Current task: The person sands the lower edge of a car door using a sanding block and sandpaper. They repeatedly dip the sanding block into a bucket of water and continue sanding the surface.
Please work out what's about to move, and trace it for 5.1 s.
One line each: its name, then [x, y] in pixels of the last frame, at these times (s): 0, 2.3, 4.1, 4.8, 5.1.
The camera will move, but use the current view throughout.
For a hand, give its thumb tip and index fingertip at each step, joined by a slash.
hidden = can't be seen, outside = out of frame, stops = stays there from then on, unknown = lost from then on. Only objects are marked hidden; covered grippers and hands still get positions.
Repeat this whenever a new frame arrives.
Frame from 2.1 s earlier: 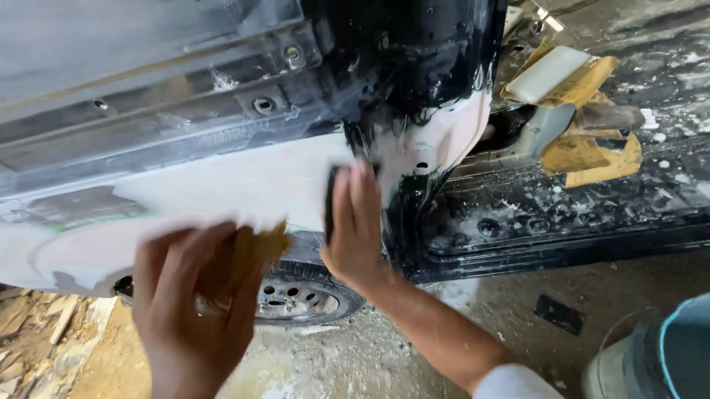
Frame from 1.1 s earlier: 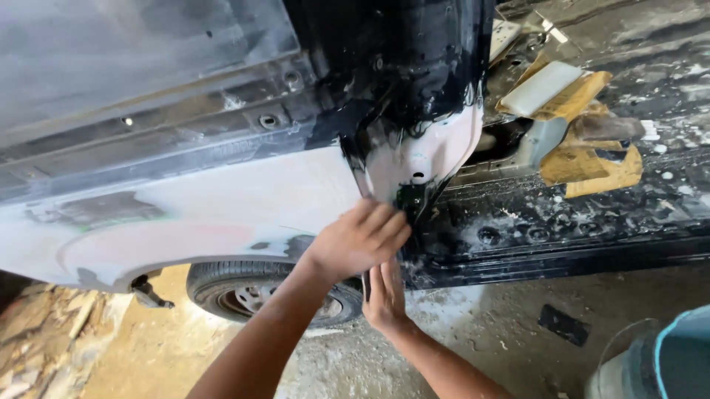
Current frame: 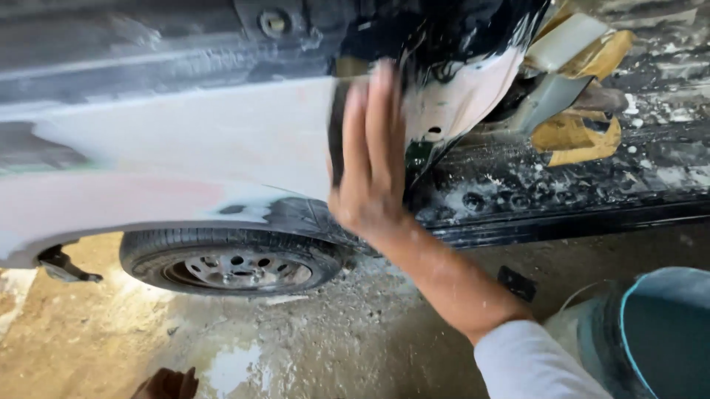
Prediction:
black sanding block with sandpaper: [342, 120] [379, 177] [391, 221] [384, 150] [391, 99]
yellow sponge: [169, 385] hidden [226, 296] hidden hidden
right hand: [334, 159]/[353, 108] [374, 175]/[394, 148] [379, 226]/[402, 199] [373, 162]/[393, 118] [380, 110]/[404, 48]

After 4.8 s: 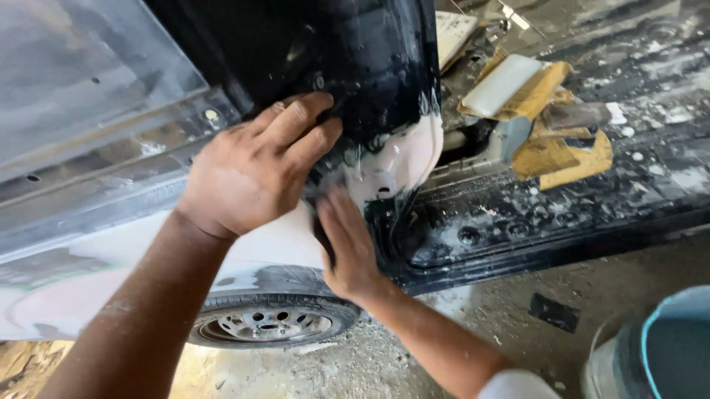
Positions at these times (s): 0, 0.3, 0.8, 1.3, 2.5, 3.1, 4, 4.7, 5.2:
black sanding block with sandpaper: [324, 231] [313, 196] [349, 239] [344, 174] [327, 188] [327, 189] [325, 209] [364, 246] [331, 226]
left hand: [311, 140]/[337, 124] [320, 124]/[333, 107] [335, 126]/[336, 101] [335, 129]/[337, 102] [334, 124]/[335, 107] [335, 124]/[337, 113] [319, 126]/[328, 108] [320, 128]/[334, 109] [315, 118]/[333, 108]
right hand: [318, 241]/[325, 205] [307, 204]/[315, 157] [339, 252]/[354, 215] [331, 205]/[351, 154] [317, 207]/[332, 149] [325, 218]/[341, 168] [318, 230]/[328, 181] [357, 263]/[371, 224] [322, 252]/[338, 211]

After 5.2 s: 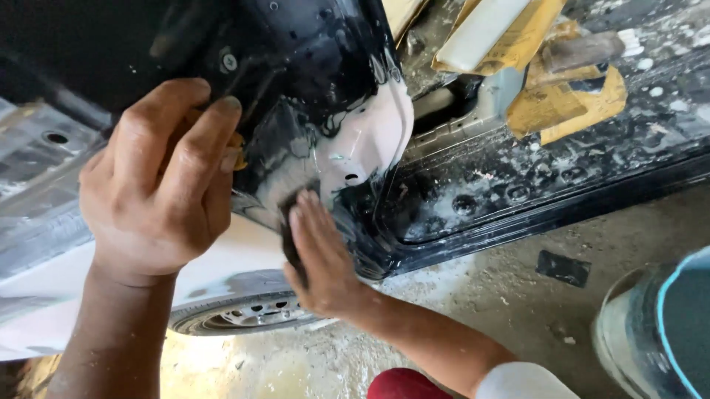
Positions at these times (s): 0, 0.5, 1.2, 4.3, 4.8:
black sanding block with sandpaper: [291, 231] [338, 265] [338, 223] [365, 156] [382, 173]
left hand: [205, 125]/[230, 106] [220, 129]/[235, 106] [225, 139]/[231, 110] unknown
right hand: [284, 262]/[296, 212] [331, 280]/[344, 253] [340, 244]/[341, 200] [381, 187]/[351, 170] [387, 207]/[380, 183]

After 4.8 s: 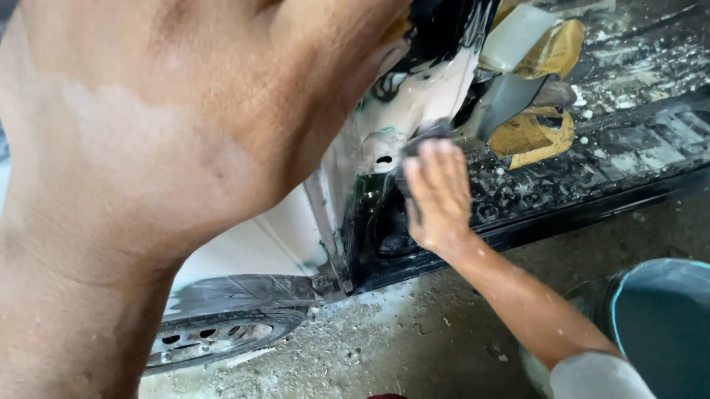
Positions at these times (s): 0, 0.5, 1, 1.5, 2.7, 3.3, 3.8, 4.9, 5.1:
black sanding block with sandpaper: [419, 150] [427, 154] [393, 96] [422, 127] [397, 90] [420, 83] [415, 88] [361, 169] [358, 159]
yellow sponge: hidden [383, 30] [376, 16] [383, 31] [408, 12] [411, 8] [414, 20] hidden hidden
right hand: [415, 191]/[420, 159] [429, 186]/[429, 167] [383, 156]/[399, 105] [407, 151]/[408, 110] [421, 121]/[384, 86] [427, 138]/[395, 108] [418, 142]/[383, 120] [352, 209]/[366, 136] [360, 202]/[369, 128]

